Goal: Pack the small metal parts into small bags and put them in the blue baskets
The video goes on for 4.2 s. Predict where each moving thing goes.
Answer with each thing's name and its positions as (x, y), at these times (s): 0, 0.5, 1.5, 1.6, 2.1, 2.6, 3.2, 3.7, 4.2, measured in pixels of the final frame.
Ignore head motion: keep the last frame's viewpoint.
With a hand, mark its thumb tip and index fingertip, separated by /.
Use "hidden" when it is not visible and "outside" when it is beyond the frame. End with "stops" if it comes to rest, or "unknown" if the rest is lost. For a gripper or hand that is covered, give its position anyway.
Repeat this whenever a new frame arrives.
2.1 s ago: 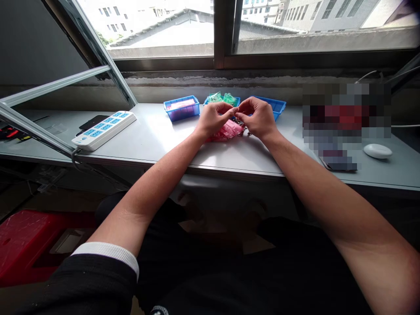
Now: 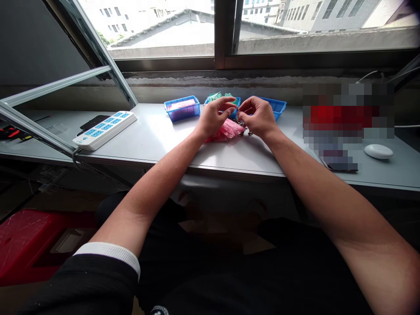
pink zip bag: (231, 129) (234, 128) (236, 116) (239, 114) (240, 106) (238, 114) (239, 106) (238, 104) (241, 104)
small metal part: (238, 112) (251, 106) hidden hidden hidden hidden hidden hidden hidden
left hand: (234, 112)/(237, 102) (235, 130)/(236, 122) (237, 105)/(229, 99) (238, 107)/(231, 101) (236, 107)/(229, 97) (233, 105)/(232, 97) (234, 98)/(232, 100) (237, 97)/(234, 99) (237, 106)/(233, 104)
right hand: (232, 113)/(239, 112) (248, 96)/(254, 103) (239, 107)/(239, 104) (240, 103)/(240, 100) (241, 108)/(248, 100) (240, 106)/(243, 103) (246, 103)/(249, 101) (240, 97)/(249, 100) (236, 105)/(244, 102)

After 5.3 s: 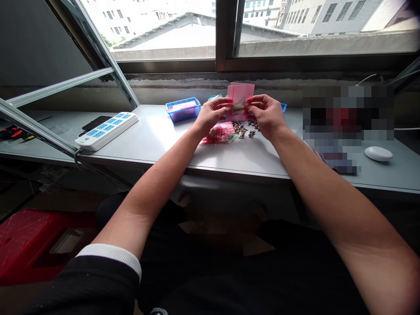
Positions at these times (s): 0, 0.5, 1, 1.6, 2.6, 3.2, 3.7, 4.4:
pink zip bag: (240, 101) (238, 109) (234, 115) (236, 106) hidden (187, 105) stops
left hand: (234, 109)/(232, 101) (230, 109)/(235, 106) (233, 114)/(233, 103) (227, 104)/(224, 98) unknown
right hand: (239, 107)/(248, 103) (248, 107)/(245, 107) (240, 110)/(242, 107) (246, 110)/(246, 103) (249, 110)/(246, 107) (246, 114)/(244, 112) (241, 127)/(235, 125) (239, 128)/(233, 128)

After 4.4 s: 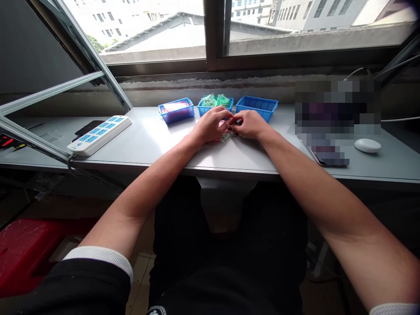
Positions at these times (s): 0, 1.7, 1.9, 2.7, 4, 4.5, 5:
small metal part: (232, 123) (233, 112) stops
left hand: (230, 123)/(233, 123) (232, 110)/(233, 107) (240, 102)/(231, 119) (228, 115)/(234, 113) (229, 118)/(235, 114) (233, 111)/(236, 112) (230, 116)/(236, 109)
right hand: (233, 126)/(227, 126) (226, 114)/(230, 112) (227, 108)/(232, 109) (229, 116)/(234, 111) (233, 117)/(235, 114) (231, 115)/(233, 110) (230, 114)/(235, 111)

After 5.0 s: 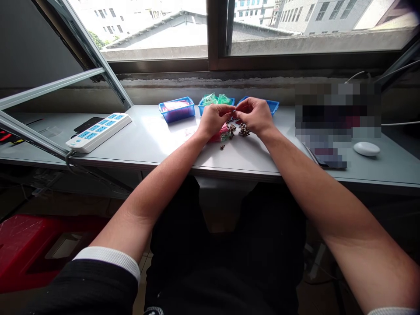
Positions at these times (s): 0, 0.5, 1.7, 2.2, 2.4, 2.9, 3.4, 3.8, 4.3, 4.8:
left hand: (231, 116)/(237, 109) (234, 107)/(235, 102) (229, 112)/(233, 111) (230, 112)/(233, 112) (234, 117)/(236, 115) (234, 116)/(237, 115) (229, 114)/(236, 110) (237, 107)/(235, 112) (233, 112)/(236, 109) (235, 112)/(236, 100)
right hand: (231, 114)/(236, 111) (228, 111)/(233, 105) (239, 126)/(231, 125) (238, 120)/(232, 120) (233, 111)/(235, 107) (230, 111)/(235, 107) (231, 115)/(233, 109) (229, 109)/(234, 104) (232, 111)/(235, 107) (228, 109)/(233, 106)

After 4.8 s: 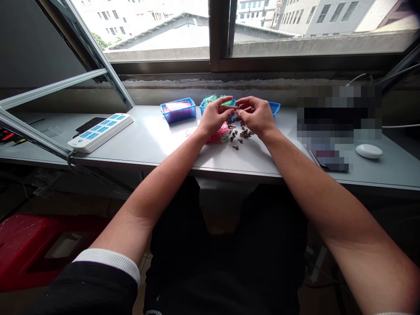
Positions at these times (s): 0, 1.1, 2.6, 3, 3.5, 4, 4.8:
pile of small metal parts: (241, 132) (241, 132) (241, 132) (241, 132) (241, 132) (241, 132) (231, 132)
left hand: (236, 113)/(237, 101) (234, 116)/(236, 105) (236, 114)/(237, 100) (242, 109)/(238, 115) (234, 115)/(237, 109) (234, 111)/(237, 105) (224, 108)/(230, 106)
right hand: (229, 110)/(234, 107) (230, 114)/(238, 109) (234, 113)/(235, 108) (234, 112)/(234, 110) (231, 110)/(236, 111) (238, 105)/(245, 102) (216, 142)/(224, 130)

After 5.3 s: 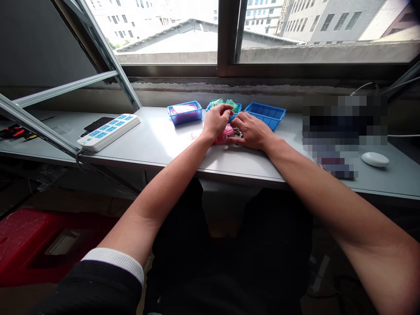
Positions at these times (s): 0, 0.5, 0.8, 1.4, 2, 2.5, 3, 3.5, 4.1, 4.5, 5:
pile of small metal parts: (237, 132) (254, 133) (252, 133) (247, 134) (251, 141) (244, 136) (241, 132) stops
left hand: (229, 113)/(235, 112) (248, 145)/(251, 133) (246, 147)/(249, 133) (243, 138)/(248, 132) (252, 145)/(260, 141) (247, 138)/(253, 142) (244, 121)/(249, 120) (239, 120)/(246, 117) (244, 114)/(243, 110) (239, 119)/(245, 118) (239, 119)/(242, 115)
right hand: (226, 138)/(230, 130) (265, 104)/(270, 120) (255, 118)/(266, 127) (251, 120)/(249, 130) (268, 108)/(269, 116) (256, 129)/(250, 127) (249, 118)/(251, 111) (246, 118)/(243, 115) (244, 119)/(239, 115) (246, 120)/(241, 117) (243, 121)/(242, 114)

